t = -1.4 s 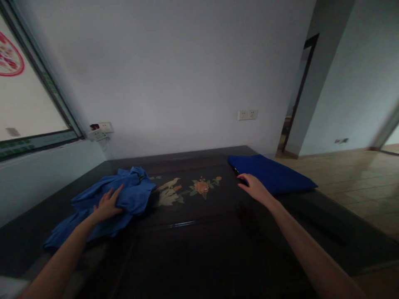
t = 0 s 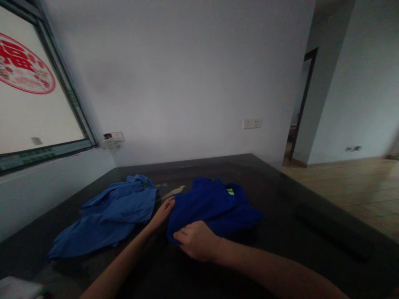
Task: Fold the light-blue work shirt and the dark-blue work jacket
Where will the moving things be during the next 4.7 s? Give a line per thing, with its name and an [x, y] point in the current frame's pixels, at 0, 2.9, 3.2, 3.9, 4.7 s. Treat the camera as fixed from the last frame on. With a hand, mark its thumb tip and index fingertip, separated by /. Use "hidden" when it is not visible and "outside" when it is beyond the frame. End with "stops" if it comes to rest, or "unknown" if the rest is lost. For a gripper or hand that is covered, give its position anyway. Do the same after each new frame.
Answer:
dark-blue work jacket: [213, 209] [190, 234] [199, 245] [210, 243] [211, 242]
right hand: [178, 248]/[177, 241] [286, 196]/[285, 200] [296, 211]/[297, 214] [220, 217]/[215, 202] [272, 174]/[268, 175]

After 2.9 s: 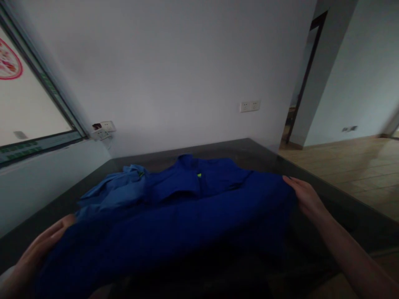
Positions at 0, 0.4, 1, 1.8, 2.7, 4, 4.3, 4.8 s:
dark-blue work jacket: [187, 218] [197, 226] [207, 225] [207, 225] [208, 224] [208, 236] stops
right hand: [281, 178]/[279, 181] [290, 190]/[290, 193] [216, 200]/[212, 187] [269, 157]/[264, 158] [217, 183]/[212, 182] [212, 199]/[211, 193] [210, 202]/[211, 197] [212, 195]/[211, 196]

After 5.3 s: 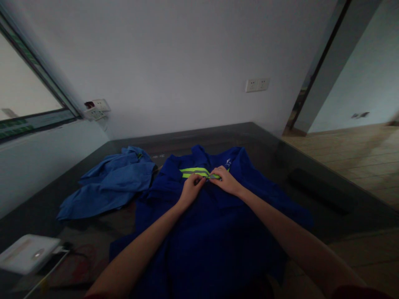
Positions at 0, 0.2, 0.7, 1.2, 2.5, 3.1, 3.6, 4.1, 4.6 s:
dark-blue work jacket: [206, 214] [206, 215] [205, 215] [206, 215] [206, 215] [205, 212] [203, 193] [206, 188] [207, 187]
left hand: [205, 179]/[203, 183] [205, 180]/[203, 183] [205, 180]/[203, 183] [202, 179]/[201, 183] [207, 182]/[205, 179] [203, 194]/[200, 190] [193, 169]/[192, 174] [170, 190]/[167, 185] [153, 224]/[160, 208]
right hand: [210, 180]/[209, 179] [209, 180]/[209, 180] [211, 177]/[211, 177] [210, 179]/[207, 179] [217, 169]/[216, 170] [221, 151]/[221, 153] [226, 137]/[226, 137] [243, 167]/[242, 160] [235, 227]/[229, 205]

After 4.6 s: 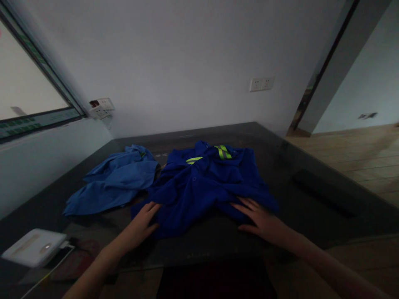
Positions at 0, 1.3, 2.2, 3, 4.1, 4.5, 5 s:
dark-blue work jacket: [209, 187] [204, 194] [205, 200] stops
left hand: [155, 223]/[163, 207] [156, 191]/[156, 191] [193, 187]/[194, 178] [200, 157]/[200, 157] [198, 168]/[202, 167] [201, 169]/[203, 168] [202, 166]/[202, 170]
right hand: [238, 228]/[231, 205] [285, 210]/[272, 204] unknown

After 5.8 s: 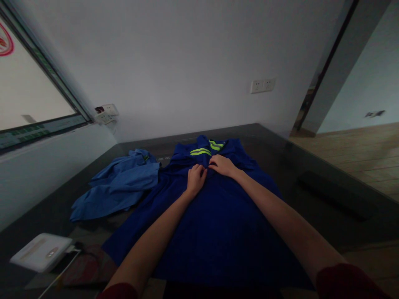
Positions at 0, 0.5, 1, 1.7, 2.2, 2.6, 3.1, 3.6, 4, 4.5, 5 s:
left hand: [206, 170]/[205, 173] [202, 168]/[201, 173] [203, 169]/[205, 170] [203, 168]/[204, 170] [200, 166]/[199, 165] [204, 167]/[203, 173] [202, 182]/[202, 183] [205, 184]/[205, 183] [207, 182]/[207, 185] [206, 183]/[205, 187] [206, 182]/[205, 189]
right hand: [209, 167]/[209, 166] [205, 169]/[206, 170] [208, 165]/[207, 166] [206, 167]/[205, 168] [209, 161]/[208, 161] [218, 153]/[216, 153] [217, 158]/[210, 155] [209, 185]/[210, 182] [208, 182]/[208, 183] stops

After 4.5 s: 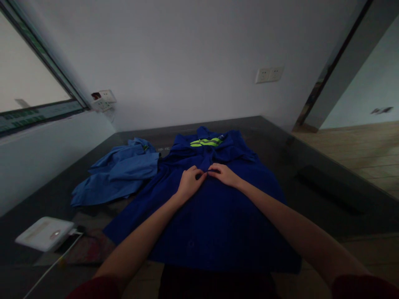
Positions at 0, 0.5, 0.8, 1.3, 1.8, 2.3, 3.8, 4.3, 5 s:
left hand: [206, 174]/[205, 178] [206, 173]/[204, 179] [205, 174]/[202, 181] [206, 175]/[207, 179] [203, 176]/[204, 180] [205, 173]/[204, 173] [207, 181]/[204, 179] [211, 184]/[209, 186] [210, 181]/[208, 185]
right hand: [208, 173]/[207, 175] [209, 173]/[209, 174] [208, 172]/[209, 173] [208, 172]/[208, 174] [207, 175]/[207, 177] [210, 170]/[209, 171] [211, 179]/[211, 177] [212, 180]/[214, 182] [210, 180]/[212, 183]

